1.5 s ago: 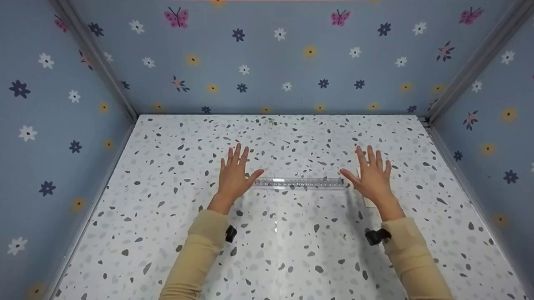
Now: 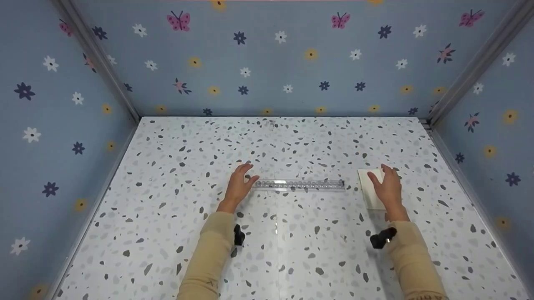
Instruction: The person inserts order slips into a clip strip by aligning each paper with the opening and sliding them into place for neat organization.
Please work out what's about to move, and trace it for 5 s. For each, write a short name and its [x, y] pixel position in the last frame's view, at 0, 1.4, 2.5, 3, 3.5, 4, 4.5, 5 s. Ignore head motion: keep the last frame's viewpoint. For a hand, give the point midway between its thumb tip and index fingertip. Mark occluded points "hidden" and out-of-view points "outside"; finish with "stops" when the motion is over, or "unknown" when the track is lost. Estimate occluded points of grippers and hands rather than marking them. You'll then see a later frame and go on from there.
right hand: [370, 165] [374, 177] stops

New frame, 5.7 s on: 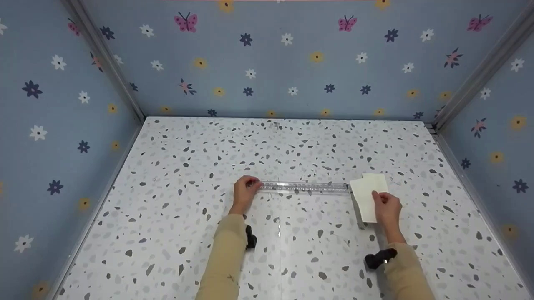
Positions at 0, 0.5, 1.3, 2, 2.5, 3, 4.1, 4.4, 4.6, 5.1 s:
cream paper order slip: [366, 200] [363, 204] [355, 209] [350, 209] [347, 209] [344, 208] [338, 207] stops
right hand: [369, 189] [366, 194] [357, 202] [352, 201] [350, 200] [348, 199] [339, 198] stops

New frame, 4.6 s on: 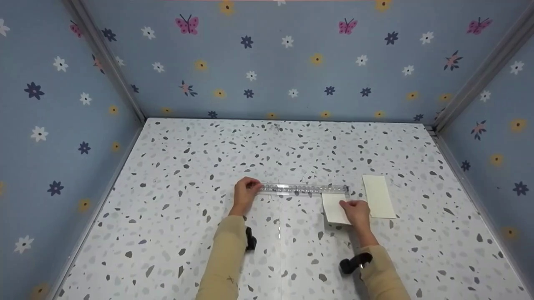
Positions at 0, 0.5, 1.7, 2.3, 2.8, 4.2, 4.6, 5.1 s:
cream paper order slip: [336, 208] [334, 208] [328, 208] [324, 208] [322, 208] [313, 208] [310, 208] [308, 208]
right hand: [338, 199] [336, 199] [329, 198] [326, 198] [323, 197] [314, 197] [311, 197] [309, 198]

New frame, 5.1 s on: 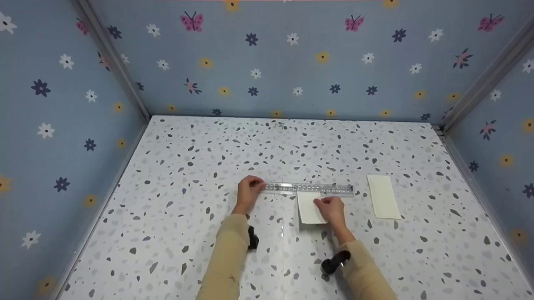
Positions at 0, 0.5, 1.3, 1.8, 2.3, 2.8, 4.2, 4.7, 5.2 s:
cream paper order slip: [311, 208] [309, 207] [305, 207] [302, 208] [300, 208] [297, 207] [290, 207] [288, 207] [286, 207]
right hand: [313, 197] [310, 196] [306, 197] [303, 196] [301, 196] [298, 197] [292, 197] [290, 197] [287, 198]

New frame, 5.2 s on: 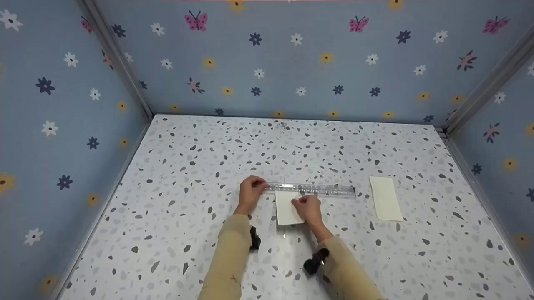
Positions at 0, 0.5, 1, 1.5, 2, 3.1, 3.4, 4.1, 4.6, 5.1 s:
cream paper order slip: [288, 208] [286, 208] [284, 207] [283, 207] [280, 207] [277, 207] [276, 207] [273, 207] stops
right hand: [289, 198] [287, 197] [286, 197] [284, 197] [281, 197] [279, 198] [277, 198] [276, 198] stops

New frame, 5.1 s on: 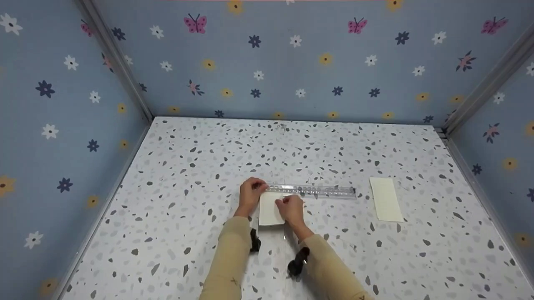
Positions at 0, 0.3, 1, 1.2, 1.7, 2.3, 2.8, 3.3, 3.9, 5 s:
right hand: [273, 199] [273, 199] [274, 199] [274, 200] [274, 199] [284, 201] [297, 201] [311, 203] [326, 203] [360, 191]

